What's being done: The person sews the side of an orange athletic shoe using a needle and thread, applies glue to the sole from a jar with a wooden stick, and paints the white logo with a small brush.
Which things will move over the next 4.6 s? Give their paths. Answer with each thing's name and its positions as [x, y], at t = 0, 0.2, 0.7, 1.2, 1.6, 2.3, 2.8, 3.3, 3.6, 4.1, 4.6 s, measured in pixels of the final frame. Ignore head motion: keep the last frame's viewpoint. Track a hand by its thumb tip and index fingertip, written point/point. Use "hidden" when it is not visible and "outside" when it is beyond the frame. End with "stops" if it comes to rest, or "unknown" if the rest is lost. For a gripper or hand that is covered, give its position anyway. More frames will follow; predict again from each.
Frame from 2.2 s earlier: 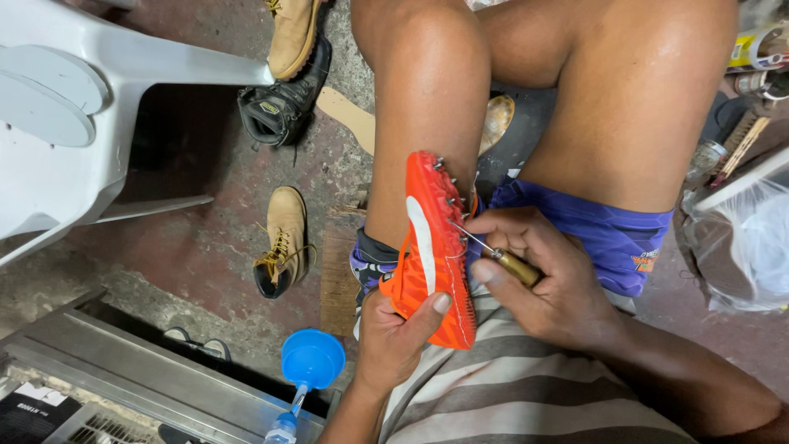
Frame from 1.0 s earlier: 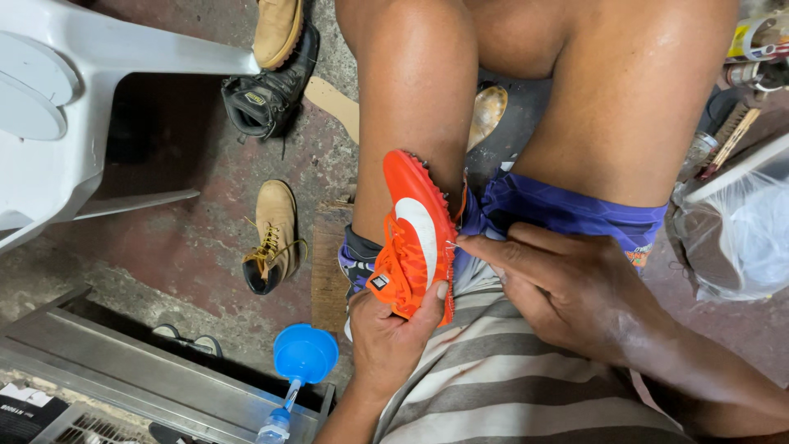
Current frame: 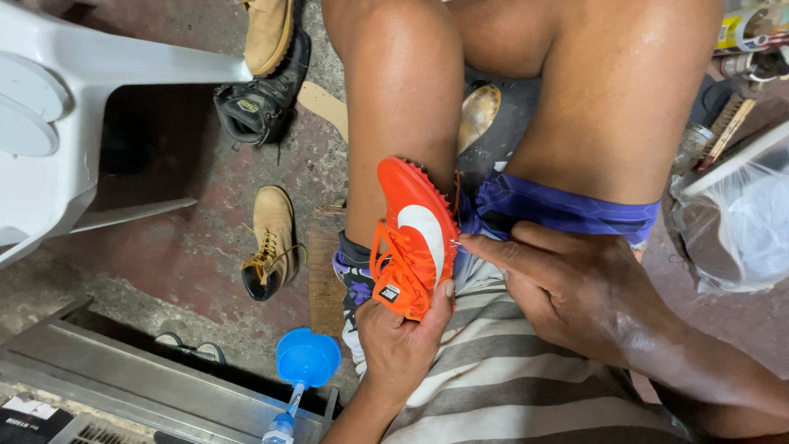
orange spiked athletic shoe: [415, 241] [416, 238] [416, 237] [427, 235] [425, 237] [414, 236] [417, 237] [418, 228] [420, 224] [414, 231] [420, 239]
wooden-handled stitching awl: [499, 265] [505, 262] [505, 260] [517, 253] [528, 241] [515, 237] [520, 244] [536, 270] stops
left hand: [448, 286]/[442, 275] [447, 285]/[441, 274] [447, 284]/[440, 271] [457, 284]/[452, 270] [456, 286]/[452, 277] [448, 280]/[442, 276] [448, 284]/[445, 277] [439, 279]/[437, 266] [443, 277]/[438, 273] [431, 281]/[431, 276] [421, 287]/[427, 258]
right hand: [515, 273]/[474, 236] [517, 268]/[468, 237] [520, 271]/[472, 236] [520, 268]/[485, 236] [508, 253]/[484, 237] [492, 250]/[480, 236] [471, 243]/[486, 238] [464, 232]/[477, 224] [461, 229]/[482, 215] [468, 230]/[477, 222] [477, 238]/[468, 226]

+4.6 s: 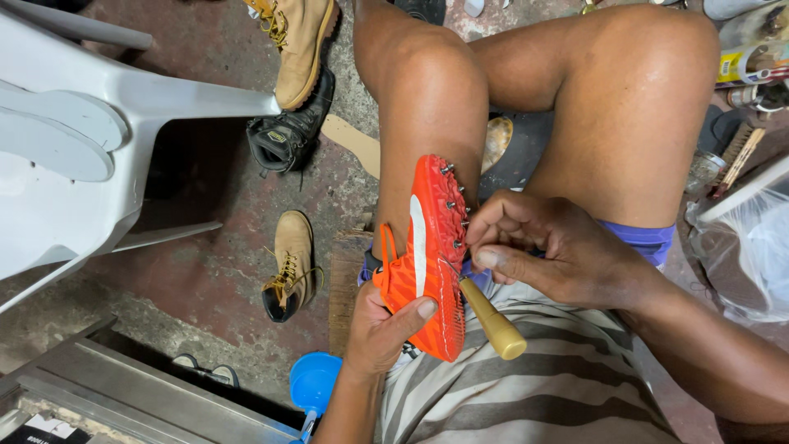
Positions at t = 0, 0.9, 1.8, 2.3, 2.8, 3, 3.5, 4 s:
orange spiked athletic shoe: [429, 259] [445, 249] [435, 247] [443, 250] [475, 242] [488, 235] [490, 239] [493, 245]
wooden-handled stitching awl: [489, 316] [546, 253] [536, 249] [548, 267] [571, 253] [575, 242] [582, 225] [588, 231]
white thread: [456, 263] [381, 304] [386, 320] [405, 314] hidden hidden hidden hidden
left hand: [430, 305]/[436, 278] [336, 325]/[350, 321] [374, 342]/[365, 332] [419, 311]/[431, 330] [464, 275]/[465, 299] [467, 270]/[468, 288] [475, 269]/[478, 280] [478, 278]/[481, 284]
right hand: [484, 258]/[475, 247] [519, 256]/[499, 242] [510, 250]/[495, 240] [516, 267]/[503, 250] [549, 261]/[538, 242] [568, 254]/[554, 237] [576, 240]/[550, 227] [583, 249]/[559, 237]

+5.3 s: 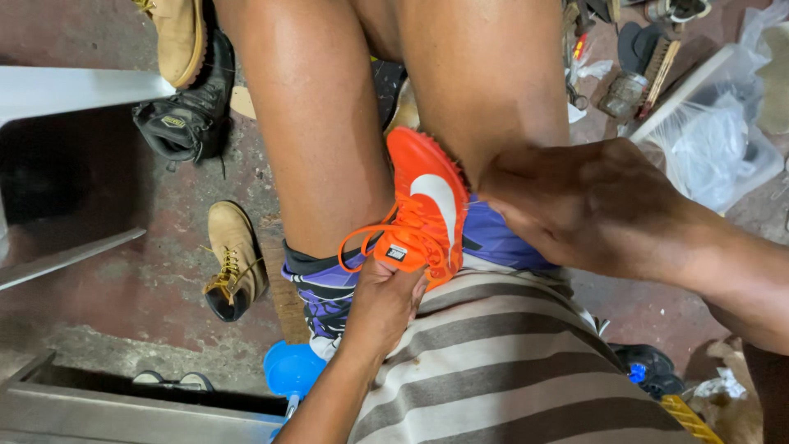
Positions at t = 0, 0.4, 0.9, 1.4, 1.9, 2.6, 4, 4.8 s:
wooden-handled stitching awl: hidden hidden [507, 178] [538, 172] [517, 196] [491, 225] [490, 240] [511, 241]
white thread: hidden hidden [463, 198] [489, 188] [479, 198] [428, 216] [410, 229] [448, 232]
left hand: [425, 255]/[420, 271] [425, 256]/[420, 265] [428, 249]/[428, 262] [392, 290]/[386, 263] [471, 200]/[470, 192] [381, 218]/[392, 188] [379, 224]/[387, 203] [423, 240]/[440, 207]
right hand: [499, 210]/[504, 198] [476, 209]/[490, 193] [479, 203]/[538, 172] [525, 181]/[558, 168] [500, 249]/[516, 211] [463, 228]/[465, 220] [455, 226]/[450, 211] [471, 240]/[467, 240]

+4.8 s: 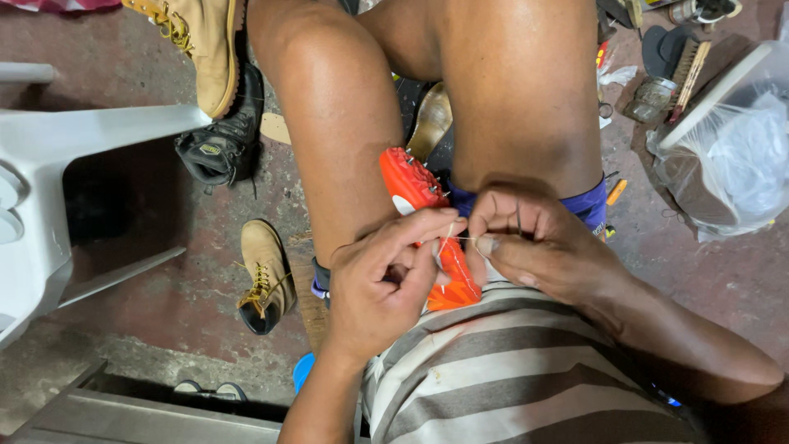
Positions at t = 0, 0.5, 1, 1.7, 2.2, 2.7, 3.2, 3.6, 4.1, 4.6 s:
orange spiked athletic shoe: [432, 231] [431, 228] [432, 228] [444, 227] [444, 227] [441, 223] [437, 225] [451, 223] [442, 225] [440, 222]
wooden-handled stitching awl: [518, 246] [532, 247] [636, 112] [576, 162] [536, 196] [497, 197] [496, 200] [511, 205] [514, 218] hidden
white thread: [454, 237] [464, 257] [516, 166] [528, 158] [510, 178] [523, 151] [507, 159] [520, 154] [513, 152] [519, 136]
left hand: [428, 246]/[443, 213] [467, 262]/[469, 200] [477, 263]/[467, 174] [393, 270]/[396, 225] [402, 286]/[388, 282] [374, 324]/[358, 362] [356, 321]/[346, 312] [407, 278]/[399, 279] [413, 277]/[389, 315] [410, 274]/[391, 314]
right hand: [479, 245]/[475, 245] [483, 256]/[482, 256] [607, 107]/[625, 102] [517, 203]/[496, 168] [511, 212]/[507, 167] [447, 228]/[457, 159] [454, 227]/[462, 159] [464, 229]/[474, 166] [486, 261]/[507, 146] [465, 248]/[473, 146]

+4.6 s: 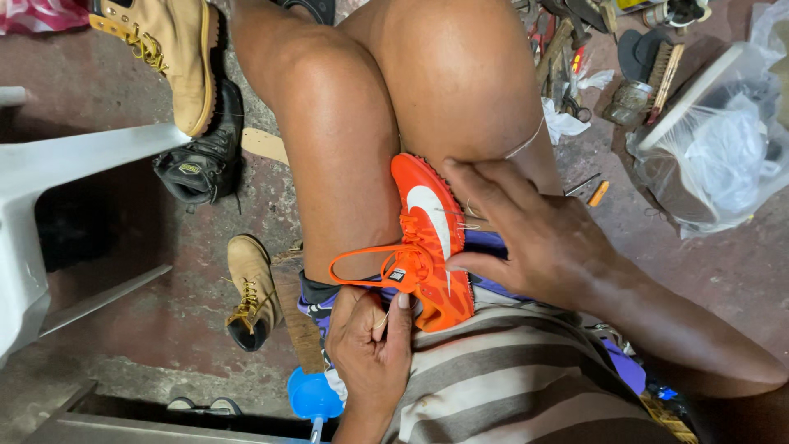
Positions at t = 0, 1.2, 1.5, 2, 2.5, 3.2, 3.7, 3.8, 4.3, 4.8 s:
orange spiked athletic shoe: [430, 243] [432, 247] [430, 248] [425, 240] [409, 233] [359, 271] [356, 262] [356, 262] [365, 257] [370, 260]
wooden-handled stitching awl: hidden [510, 226] [478, 236] [476, 204] [474, 235] [470, 283] [465, 280] [468, 278] [451, 258] [452, 253]
white thread: [507, 157] [485, 157] [473, 166] [480, 147] [487, 186] [455, 196] stops
left hand: [401, 292]/[382, 332] [408, 297]/[398, 312] [422, 298]/[408, 312] [452, 309]/[426, 290] [421, 268]/[409, 281] [392, 318]/[384, 307] [396, 309]/[388, 301] [400, 306]/[391, 298] [413, 300]/[405, 294] [418, 308]/[408, 305]
right hand: [455, 266]/[462, 166] [465, 236]/[481, 240] [438, 230]/[456, 239] [440, 195]/[453, 212] [537, 124]/[519, 136] [435, 277]/[410, 259] [432, 276]/[406, 257] [436, 275]/[410, 253] [448, 267]/[422, 250] [423, 263]/[432, 255]

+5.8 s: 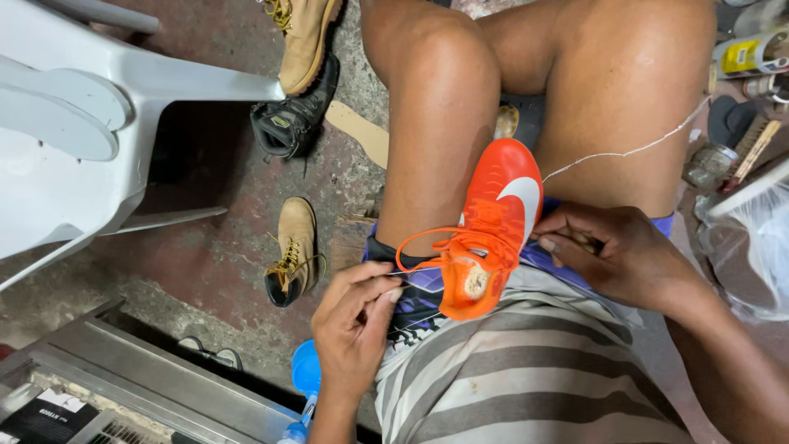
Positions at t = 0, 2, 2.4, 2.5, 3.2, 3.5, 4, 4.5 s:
orange spiked athletic shoe: [493, 229] [505, 236] [492, 234] [494, 244] [499, 244] [500, 244] [504, 244] [506, 241]
wooden-handled stitching awl: [579, 239] hidden [591, 231] [595, 243] [601, 240] [592, 248] [583, 245] [575, 242]
white thread: [610, 154] hidden [617, 145] [613, 160] [623, 160] [621, 169] [635, 163] [631, 165]
left hand: [390, 299]/[388, 286] [492, 293]/[497, 291] [480, 279]/[481, 286] [478, 282]/[480, 291] [486, 280]/[485, 286] [486, 280]/[486, 281] [493, 282]/[484, 302] [497, 282]/[495, 299]

